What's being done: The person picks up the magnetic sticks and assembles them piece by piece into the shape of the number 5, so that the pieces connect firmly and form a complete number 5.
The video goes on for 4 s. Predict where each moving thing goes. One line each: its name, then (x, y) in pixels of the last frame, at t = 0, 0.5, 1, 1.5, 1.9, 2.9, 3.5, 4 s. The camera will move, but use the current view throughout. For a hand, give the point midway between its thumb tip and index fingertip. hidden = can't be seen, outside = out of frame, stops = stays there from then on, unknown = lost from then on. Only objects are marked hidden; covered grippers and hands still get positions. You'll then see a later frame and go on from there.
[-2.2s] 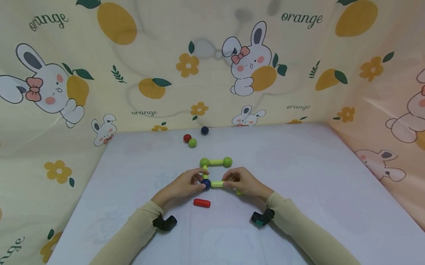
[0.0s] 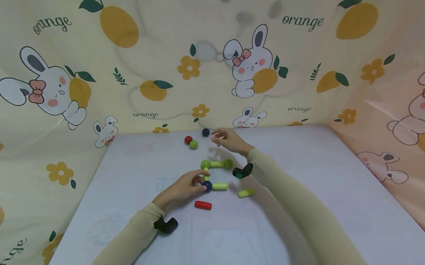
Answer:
dark blue magnetic ball: (206, 132) (206, 132) (206, 132) (206, 132) (207, 135) (210, 140) (213, 145) (217, 157)
right hand: (215, 136) (212, 132) (209, 133) (206, 131) (210, 135) (212, 139) (217, 145) (220, 156)

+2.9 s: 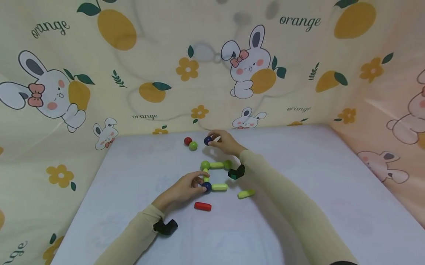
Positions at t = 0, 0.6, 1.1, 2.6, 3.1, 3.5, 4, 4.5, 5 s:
dark blue magnetic ball: (209, 141) (212, 146) (215, 157) (233, 182) (232, 186) (230, 182) stops
right hand: (212, 140) (216, 146) (219, 157) (236, 182) (235, 185) (233, 182) (234, 180) (239, 183) (244, 187)

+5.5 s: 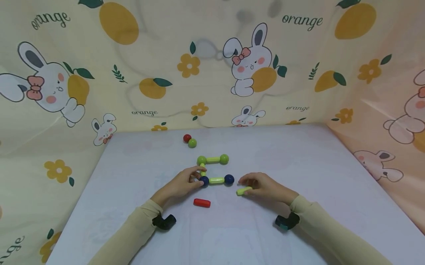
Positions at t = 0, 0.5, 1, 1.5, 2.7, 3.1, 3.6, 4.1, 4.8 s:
light green magnetic stick: (244, 191) (244, 191) (244, 191) (243, 189) (238, 191) (237, 195) (235, 192) stops

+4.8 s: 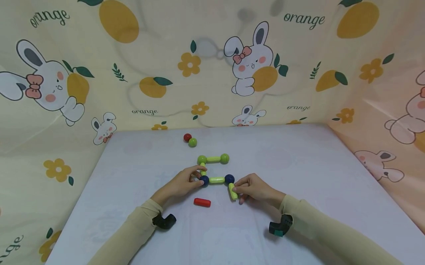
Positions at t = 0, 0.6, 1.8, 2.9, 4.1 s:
left hand: (210, 176) (210, 176) (210, 176) (209, 175) (189, 143)
right hand: (237, 189) (236, 189) (232, 176) stops

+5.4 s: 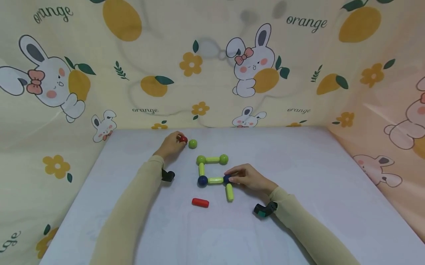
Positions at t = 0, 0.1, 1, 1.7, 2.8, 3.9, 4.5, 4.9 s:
red magnetic ball: (183, 139) (182, 139) (183, 140) (197, 147) (225, 195) (234, 205) stops
left hand: (188, 141) (188, 140) (188, 140) (203, 147) (230, 196) (238, 202) (231, 195) (220, 188)

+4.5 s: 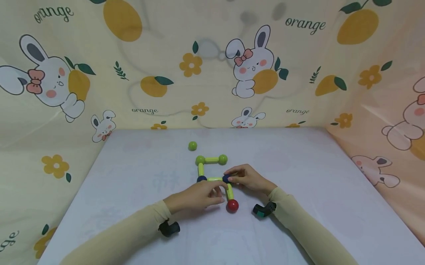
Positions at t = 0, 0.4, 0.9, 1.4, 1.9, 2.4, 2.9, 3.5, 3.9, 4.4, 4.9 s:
red magnetic stick: (200, 203) (200, 203) (200, 203) (200, 203) (200, 203) (200, 204) (202, 201) (213, 204) (219, 205) stops
left hand: (230, 195) (219, 188) (210, 187) (206, 193) (205, 198) (204, 203) (206, 202) (217, 205) (223, 206) (223, 206) (218, 196)
right hand: (230, 177) (230, 177) (232, 176) (240, 183) (238, 202) stops

